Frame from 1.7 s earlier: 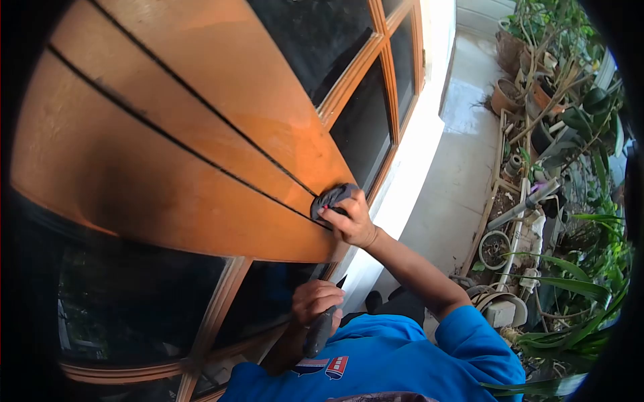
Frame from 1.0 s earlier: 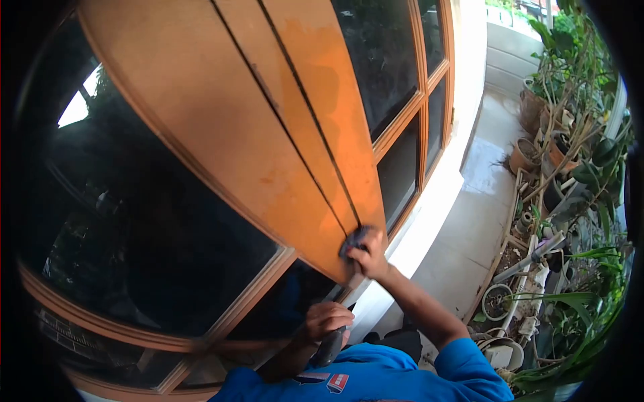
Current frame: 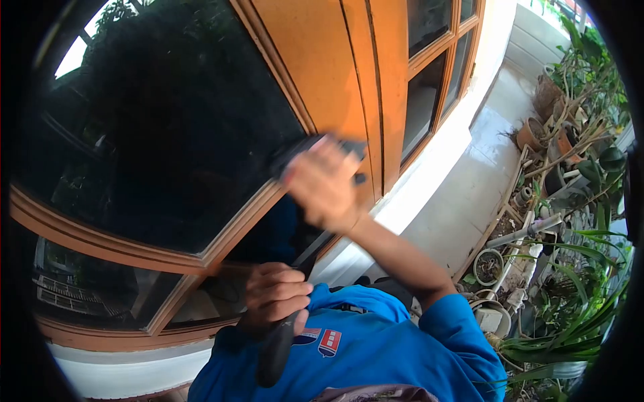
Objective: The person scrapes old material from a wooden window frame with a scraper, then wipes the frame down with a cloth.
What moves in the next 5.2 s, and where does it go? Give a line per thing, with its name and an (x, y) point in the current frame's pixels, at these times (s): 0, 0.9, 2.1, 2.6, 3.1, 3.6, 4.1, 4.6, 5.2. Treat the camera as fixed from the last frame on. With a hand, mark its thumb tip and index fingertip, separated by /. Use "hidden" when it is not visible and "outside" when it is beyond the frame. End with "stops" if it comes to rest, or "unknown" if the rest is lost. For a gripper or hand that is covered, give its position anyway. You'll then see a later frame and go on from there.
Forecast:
dark gray cloth: (307, 153) (225, 248) hidden hidden (115, 230) (206, 253) (191, 271) (177, 289) (168, 300)
scraper with black and blue handle: (283, 328) (282, 344) (288, 366) (252, 376) (229, 381) (225, 393) (202, 397) (198, 397) outside
left hand: (310, 306)/(309, 299) (299, 318)/(301, 314) (307, 349)/(296, 339) (267, 362)/(260, 356) (241, 370)/(236, 367) (234, 383)/(228, 380) (212, 385)/(206, 380) (208, 384)/(204, 379) (190, 389)/(184, 386)
right hand: (309, 182)/(295, 169) (251, 257)/(229, 250) unknown

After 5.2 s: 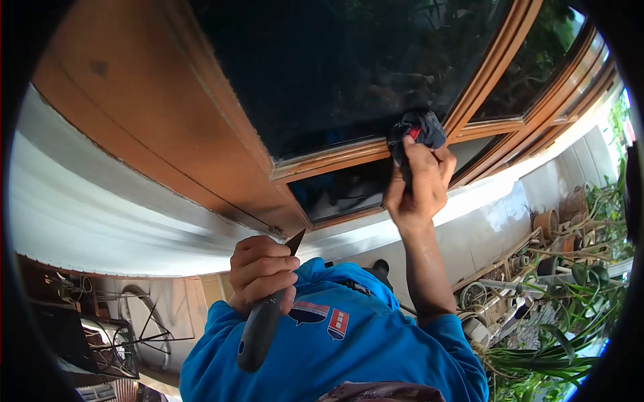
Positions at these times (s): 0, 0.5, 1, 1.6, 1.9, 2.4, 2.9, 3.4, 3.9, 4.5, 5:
dark gray cloth: (416, 135) (259, 125) outside outside (102, 71) (228, 97) (322, 186) (284, 193) (364, 223) (347, 224) (330, 222)
scraper with black and blue handle: (265, 316) (260, 323) (256, 304) (247, 299) (255, 298) (246, 307) (234, 303) (221, 304) (268, 286) (332, 281) (253, 336)
left hand: (302, 283)/(294, 277) (292, 288)/(285, 281) (288, 270)/(281, 269) (279, 261)/(271, 262) (286, 262)/(279, 256) (281, 275)/(273, 271) (261, 272)/(257, 266) (247, 268)/(241, 268) (291, 271)/(286, 260) (351, 280)/(343, 260) (292, 326)/(279, 297)
right hand: (386, 166)/(388, 148) (277, 188)/(254, 161) unknown

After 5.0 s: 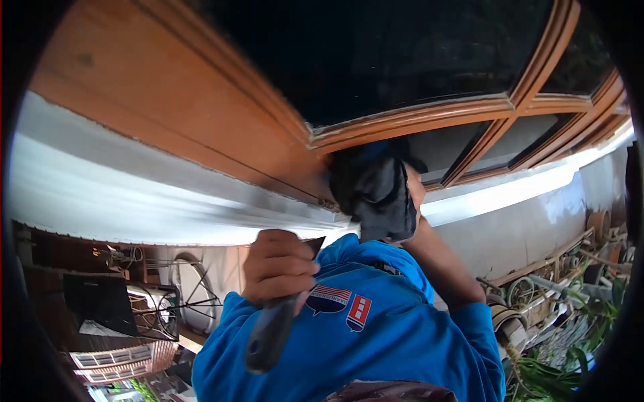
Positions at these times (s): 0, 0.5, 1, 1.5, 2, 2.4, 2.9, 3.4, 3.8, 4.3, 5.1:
dark gray cloth: (380, 196) (300, 199) (478, 125) (580, 115) (590, 115) (589, 103) (576, 111) (558, 119) (500, 100) (505, 103) (448, 123)
scraper with black and blue handle: (277, 317) (246, 308) (307, 267) (417, 257) (473, 236) (459, 238) (441, 245) (406, 259) (348, 270) (330, 272) (327, 275)
left hand: (321, 311)/(313, 277) (291, 299)/(276, 271) (336, 273)/(332, 248) (443, 264)/(433, 233) (492, 231)/(485, 214) (473, 227)/(481, 214) (463, 232)/(463, 220) (439, 249)/(431, 235) (384, 252)/(378, 242) (367, 257)/(363, 242) (363, 259)/(361, 246)
right hand: (358, 205)/(358, 182) (316, 209)/(301, 190) (454, 128)/(462, 134) (579, 111)/(586, 111) (583, 114)/(595, 109) (574, 113)/(584, 105) (565, 119)/(579, 105) (563, 116)/(570, 103) (482, 136)/(491, 109) (491, 121)/(495, 105) (437, 131)/(454, 128)

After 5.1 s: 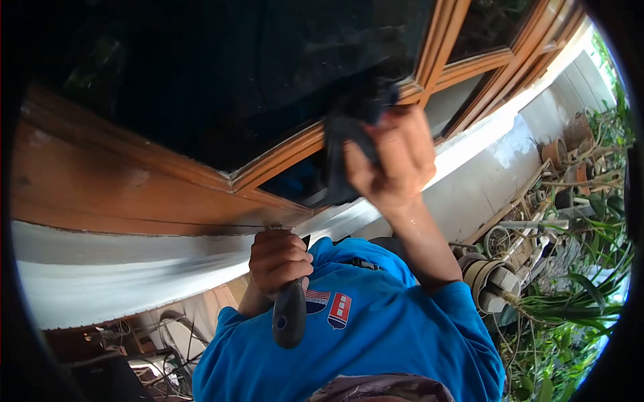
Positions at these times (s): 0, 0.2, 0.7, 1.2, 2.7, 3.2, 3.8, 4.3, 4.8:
dark gray cloth: (357, 131) (234, 185) (257, 170) (434, 147) (476, 137) (511, 91) (510, 91) (488, 122) (465, 138)
scraper with black and blue handle: (291, 304) (298, 306) (283, 307) (330, 260) (485, 156) (499, 148) (525, 136) (520, 140) (480, 135)
left hand: (318, 280)/(312, 267) (317, 277)/(318, 269) (313, 282)/(309, 270) (350, 253)/(354, 240) (485, 164)/(489, 158) (499, 156)/(503, 148) (526, 144)/(523, 138) (520, 149)/(517, 143) (484, 149)/(483, 146)
right hand: (349, 141)/(364, 135) (264, 212)/(272, 202) (286, 196)/(291, 186) (443, 136)/(445, 135) (472, 134)/(474, 132) (503, 87)/(500, 80) (508, 95)/(500, 87) (484, 118)/(483, 118) (464, 144)/(463, 137)

